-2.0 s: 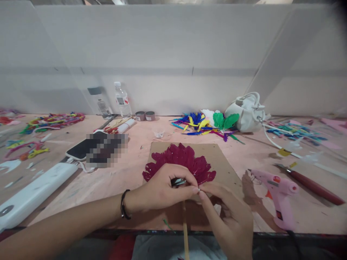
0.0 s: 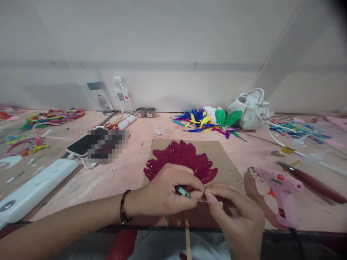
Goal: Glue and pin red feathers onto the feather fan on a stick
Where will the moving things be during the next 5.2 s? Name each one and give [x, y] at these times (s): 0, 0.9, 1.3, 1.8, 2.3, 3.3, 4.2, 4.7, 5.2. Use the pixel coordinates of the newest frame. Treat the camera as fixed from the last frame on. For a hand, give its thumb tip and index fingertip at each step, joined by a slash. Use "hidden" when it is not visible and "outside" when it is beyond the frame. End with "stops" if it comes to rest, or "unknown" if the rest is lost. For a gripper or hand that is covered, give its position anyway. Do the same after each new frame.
light blue tweezers: [184, 192] [162, 135] [157, 119] [181, 190] [179, 196] [181, 203] [178, 186] [178, 184] [178, 182]
left hand: [201, 194]/[204, 201] [167, 136]/[167, 137] [161, 119]/[161, 122] [195, 190]/[199, 195] [197, 195]/[199, 202] [191, 200]/[189, 210] [200, 201]/[200, 199] [199, 198]/[197, 198] [197, 195]/[194, 198]
right hand: [208, 192]/[206, 197] [210, 188]/[208, 193] [206, 186]/[204, 192] [205, 193]/[204, 200] [201, 194]/[199, 198] [197, 197]/[195, 205] [201, 194]/[199, 199] [199, 194]/[197, 198] [199, 192]/[196, 199]

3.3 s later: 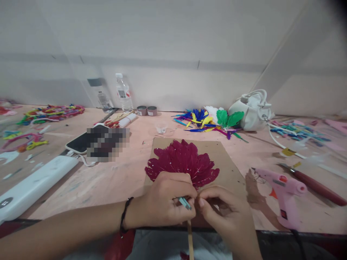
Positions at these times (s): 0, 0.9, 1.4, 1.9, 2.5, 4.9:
light blue tweezers: [184, 203] [181, 186] [181, 184] [181, 182] [181, 193] [187, 194]
left hand: [194, 200]/[193, 210] [204, 201]/[204, 199] [203, 198]/[200, 198] [200, 195]/[197, 198] [193, 201]/[181, 210] [196, 181]/[194, 197]
right hand: [200, 197]/[198, 205] [205, 194]/[202, 199] [203, 193]/[200, 198] [203, 192]/[199, 199] [214, 189]/[210, 200] unknown

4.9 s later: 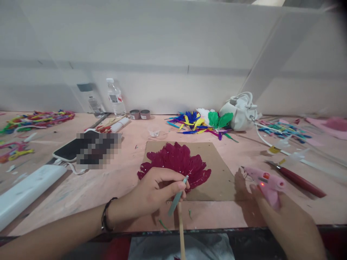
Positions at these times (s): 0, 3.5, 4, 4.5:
pink hot glue gun: hidden hidden [250, 199] [267, 180]
light blue tweezers: [177, 197] [177, 202] [174, 205] [172, 196]
small white pearl bead: [187, 177] [190, 185] [188, 187] [187, 181]
left hand: [186, 184]/[185, 200] [191, 189]/[188, 210] [189, 193]/[188, 212] [185, 187]/[183, 201]

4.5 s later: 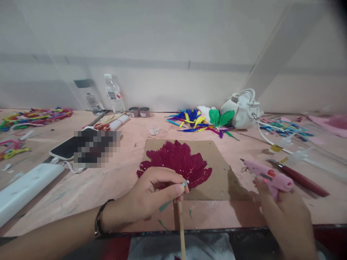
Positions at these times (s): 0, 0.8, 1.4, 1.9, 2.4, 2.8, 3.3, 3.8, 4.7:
light blue tweezers: [172, 197] [163, 156] [163, 159] [180, 152] hidden hidden hidden hidden hidden
small white pearl bead: [188, 181] [168, 149] [174, 151] [185, 151] hidden hidden hidden hidden hidden
left hand: [186, 187]/[184, 202] [167, 154]/[166, 166] [171, 154]/[174, 158] [181, 153]/[182, 155] [181, 157]/[181, 159] [181, 158]/[180, 161] [180, 157]/[178, 163] stops

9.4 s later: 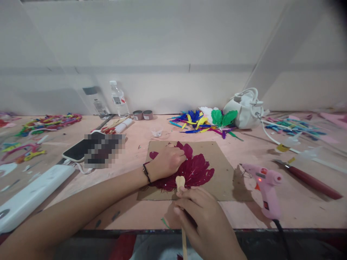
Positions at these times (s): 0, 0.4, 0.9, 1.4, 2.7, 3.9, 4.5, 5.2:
light blue tweezers: hidden hidden hidden hidden hidden [155, 122] [156, 122] [168, 123]
left hand: [182, 159]/[179, 164] [182, 159]/[179, 164] [182, 159]/[180, 163] [182, 158]/[179, 162] [182, 159]/[179, 164] [155, 130]/[154, 128] [155, 128]/[155, 128] [173, 131]/[173, 132]
right hand: [180, 206]/[173, 209] [181, 207]/[173, 209] [180, 208]/[173, 209] [181, 207]/[173, 209] [181, 208]/[173, 209] [182, 207]/[172, 209] [182, 207]/[172, 207] [187, 205]/[178, 198]

